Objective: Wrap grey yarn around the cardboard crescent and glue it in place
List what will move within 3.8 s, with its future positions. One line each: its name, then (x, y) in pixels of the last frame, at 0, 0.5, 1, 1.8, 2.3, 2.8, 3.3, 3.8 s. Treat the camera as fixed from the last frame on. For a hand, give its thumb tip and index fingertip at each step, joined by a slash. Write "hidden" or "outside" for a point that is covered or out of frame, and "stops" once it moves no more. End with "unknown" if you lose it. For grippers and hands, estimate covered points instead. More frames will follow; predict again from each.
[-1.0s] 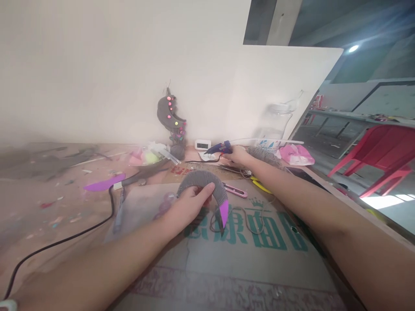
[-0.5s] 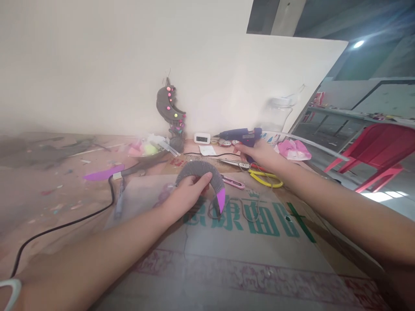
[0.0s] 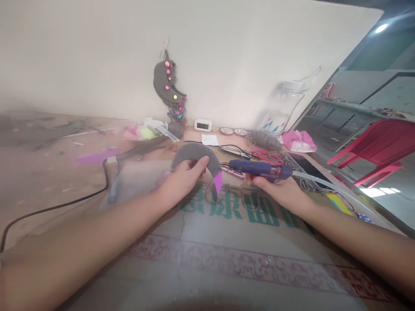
dark blue hot glue gun: (263, 169) (257, 182) (256, 183) (257, 180) (258, 179) (258, 178) (262, 165) (239, 112)
right hand: (250, 177)/(248, 178) (244, 190)/(251, 190) (242, 190)/(252, 191) (244, 188)/(253, 189) (245, 185)/(251, 187) (246, 183)/(251, 186) (252, 171)/(253, 179) (236, 121)/(239, 122)

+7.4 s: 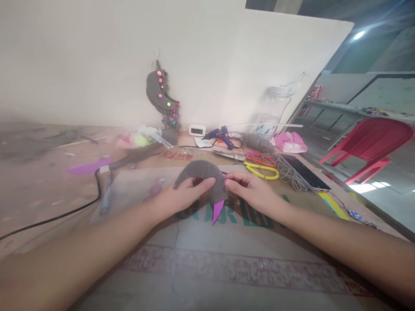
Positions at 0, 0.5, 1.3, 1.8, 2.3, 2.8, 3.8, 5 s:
grey yarn-wrapped crescent with purple tip: (205, 169) (212, 157) (211, 159) (209, 162) (202, 158) (204, 159) (203, 159) (206, 162)
left hand: (209, 181)/(203, 191) (222, 201)/(218, 182) (222, 196)/(219, 184) (219, 181)/(204, 193) (214, 174)/(202, 187) (216, 178)/(205, 190) (215, 175)/(203, 187) (219, 179)/(206, 192)
right hand: (223, 182)/(224, 192) (229, 174)/(230, 184) (226, 176)/(226, 185) (225, 178)/(223, 186) (217, 193)/(220, 193) (217, 191)/(225, 198) (221, 184)/(226, 195) (218, 192)/(227, 200)

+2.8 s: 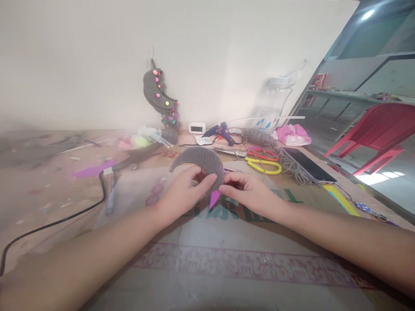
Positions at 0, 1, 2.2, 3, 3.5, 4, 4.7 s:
grey yarn-wrapped crescent with purple tip: (203, 157) (203, 157) (205, 160) (200, 157) (204, 158) (224, 160) (224, 154)
left hand: (216, 175)/(206, 187) (215, 172)/(203, 185) (219, 176)/(207, 189) (211, 170)/(201, 184) (217, 174)/(203, 188) (215, 179)/(221, 180) (207, 166)/(211, 167)
right hand: (218, 189)/(226, 195) (222, 182)/(227, 192) (219, 189)/(228, 197) (231, 175)/(227, 177) (229, 170)/(226, 181) (225, 182)/(222, 180) (230, 178)/(217, 172)

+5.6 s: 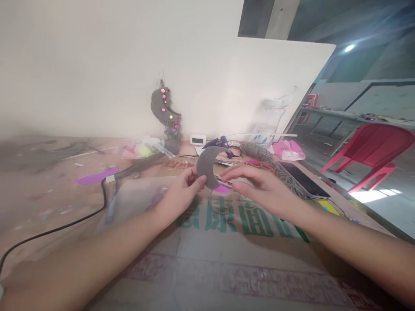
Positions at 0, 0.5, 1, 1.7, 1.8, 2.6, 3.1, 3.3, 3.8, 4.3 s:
grey yarn-wrapped crescent with purple tip: (206, 162) (201, 162) (199, 162) (196, 162) (197, 162) stops
dark blue hot glue gun: (219, 143) (219, 143) (219, 143) (218, 145) (219, 143) (250, 173) (247, 190) stops
left hand: (207, 177)/(205, 181) (206, 173)/(203, 177) (203, 172)/(201, 175) stops

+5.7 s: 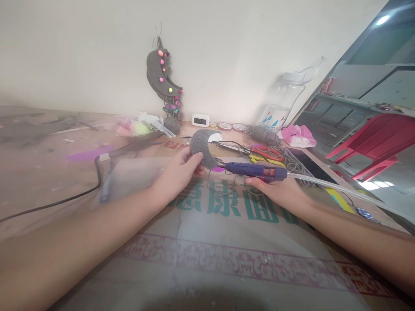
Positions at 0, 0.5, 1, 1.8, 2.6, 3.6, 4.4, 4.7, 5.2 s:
grey yarn-wrapped crescent with purple tip: (200, 145) (200, 145) (199, 144) (200, 139) (194, 140) (194, 139) (203, 149) (204, 151) (204, 153)
dark blue hot glue gun: (257, 171) (257, 170) (268, 146) (226, 124) stops
left hand: (204, 154)/(204, 159) (205, 154)/(204, 160) (202, 152)/(201, 159) (206, 150)/(204, 158) (205, 150)/(202, 154) (207, 151)/(204, 153) (209, 159)/(206, 164) (209, 161)/(207, 165) (209, 163)/(206, 168)
right hand: (244, 177)/(247, 178) (244, 177)/(247, 176) (259, 153)/(255, 168) (223, 131)/(226, 131) (217, 194)/(221, 189) (225, 181)/(216, 182) (244, 154)/(239, 154) (240, 157)/(230, 150) (233, 176)/(232, 176)

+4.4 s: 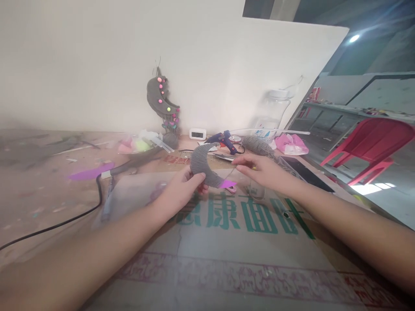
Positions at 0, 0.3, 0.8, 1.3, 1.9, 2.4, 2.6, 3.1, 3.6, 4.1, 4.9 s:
grey yarn-wrapped crescent with purple tip: (200, 163) (201, 165) (201, 166) (205, 170) (205, 170) (203, 169) (204, 167) (218, 172) (217, 171) (221, 176) (220, 174)
left hand: (206, 173)/(204, 177) (206, 174)/(205, 179) (206, 177)/(204, 181) (211, 181)/(208, 183) (210, 179)/(207, 182) (209, 177)/(206, 181) (211, 176)/(207, 181) (202, 167)/(202, 170) (208, 173)/(205, 176) (215, 187)/(215, 180) (216, 187)/(216, 186)
right hand: (239, 166)/(235, 166) (235, 170)/(226, 163) (230, 188)/(229, 188) (230, 184)/(231, 187) (232, 184)/(231, 187) (239, 174)/(236, 176) (229, 186)/(234, 197) (229, 183)/(236, 192) (229, 183)/(234, 193) (227, 186)/(233, 197) (225, 191)/(236, 204)

